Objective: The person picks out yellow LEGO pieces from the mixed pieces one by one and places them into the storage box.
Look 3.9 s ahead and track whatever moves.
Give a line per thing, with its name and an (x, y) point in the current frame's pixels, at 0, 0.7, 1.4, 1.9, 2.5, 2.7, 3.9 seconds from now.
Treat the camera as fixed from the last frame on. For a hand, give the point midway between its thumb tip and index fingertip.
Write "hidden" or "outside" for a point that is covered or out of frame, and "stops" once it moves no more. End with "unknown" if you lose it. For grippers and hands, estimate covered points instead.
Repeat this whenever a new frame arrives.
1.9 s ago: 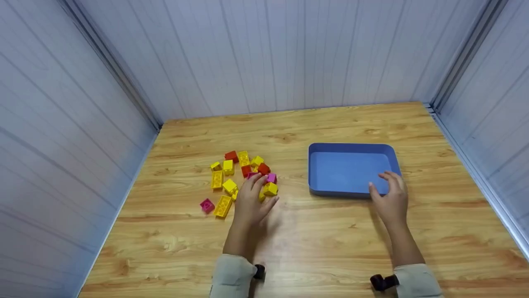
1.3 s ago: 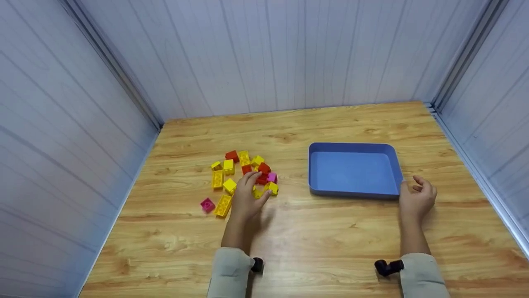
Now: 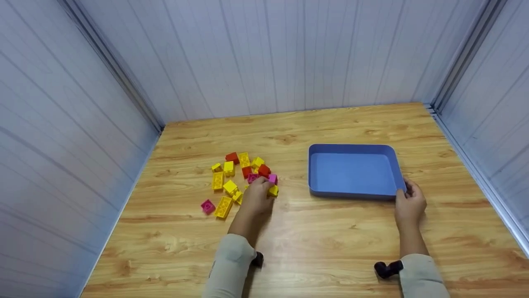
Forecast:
yellow square LEGO brick: (274, 191) (278, 190) (311, 180) (327, 176) (331, 179) stops
left hand: (272, 191) (275, 188) (308, 179) (324, 176) (327, 177) (327, 175) (287, 192)

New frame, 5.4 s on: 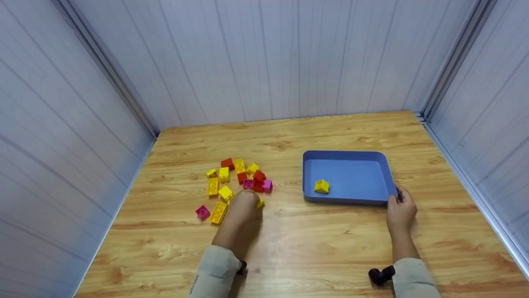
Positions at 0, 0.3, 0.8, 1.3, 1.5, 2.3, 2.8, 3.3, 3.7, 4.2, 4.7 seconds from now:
long yellow LEGO brick: (259, 204) (274, 200) (298, 194) (321, 181) stops
left hand: (257, 207) (272, 203) (293, 194) (315, 184) (318, 182) (323, 176) (310, 177) (293, 181) (278, 188) (251, 199) (242, 205)

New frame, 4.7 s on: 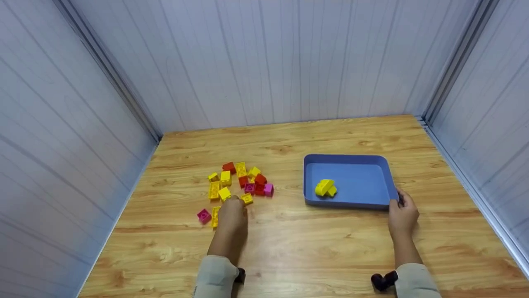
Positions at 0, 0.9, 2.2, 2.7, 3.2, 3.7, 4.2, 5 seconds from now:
small yellow LEGO brick: hidden (263, 208) (315, 180) (313, 180) (311, 186) stops
left hand: (243, 208) (262, 208) (313, 179) (310, 175) (307, 176) (289, 182) (259, 186) (246, 195)

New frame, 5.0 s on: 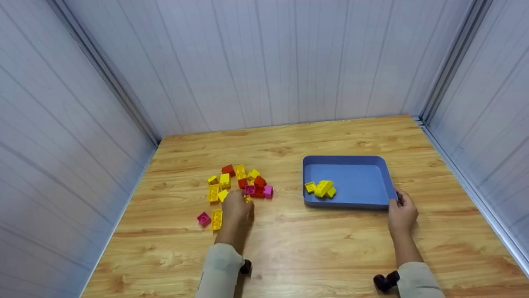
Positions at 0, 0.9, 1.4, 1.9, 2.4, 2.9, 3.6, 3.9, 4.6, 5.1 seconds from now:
small yellow LEGO brick: (247, 199) (273, 199) (307, 187) (319, 183) (311, 184) stops
small yellow LEGO brick: (229, 210) (229, 210) (229, 210) (229, 210) (229, 210) (229, 210) (233, 209) (234, 208) (235, 210) (247, 206)
left hand: (246, 197) (277, 198) (309, 186) (315, 182) (311, 182) (289, 197) (243, 203) (234, 207) (233, 210) (237, 206)

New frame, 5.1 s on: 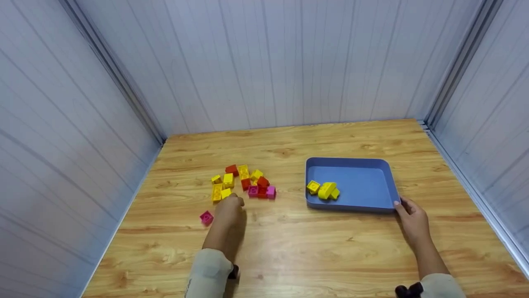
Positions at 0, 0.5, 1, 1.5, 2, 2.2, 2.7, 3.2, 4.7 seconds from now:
small yellow LEGO brick: (250, 206) (263, 202) (294, 199) (314, 189) (314, 197) stops
left hand: (240, 205) (261, 203) (293, 199) (311, 188) (315, 183) (311, 183) (294, 191) (261, 196) (224, 216)

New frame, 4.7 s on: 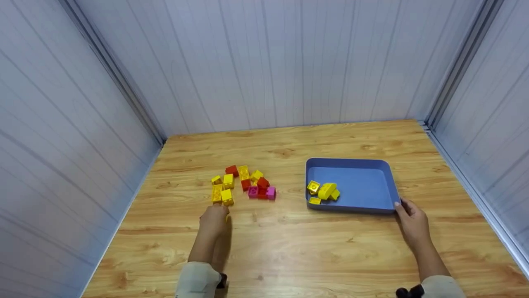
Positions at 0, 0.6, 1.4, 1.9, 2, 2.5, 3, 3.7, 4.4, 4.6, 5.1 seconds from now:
long golden-yellow LEGO brick: (226, 217) (236, 215) (270, 215) (296, 211) (301, 210) (324, 197) (325, 195) (318, 195) stops
left hand: (224, 217) (236, 214) (271, 215) (297, 212) (302, 211) (322, 195) (323, 192) (309, 193) (270, 195) (256, 194) (232, 192)

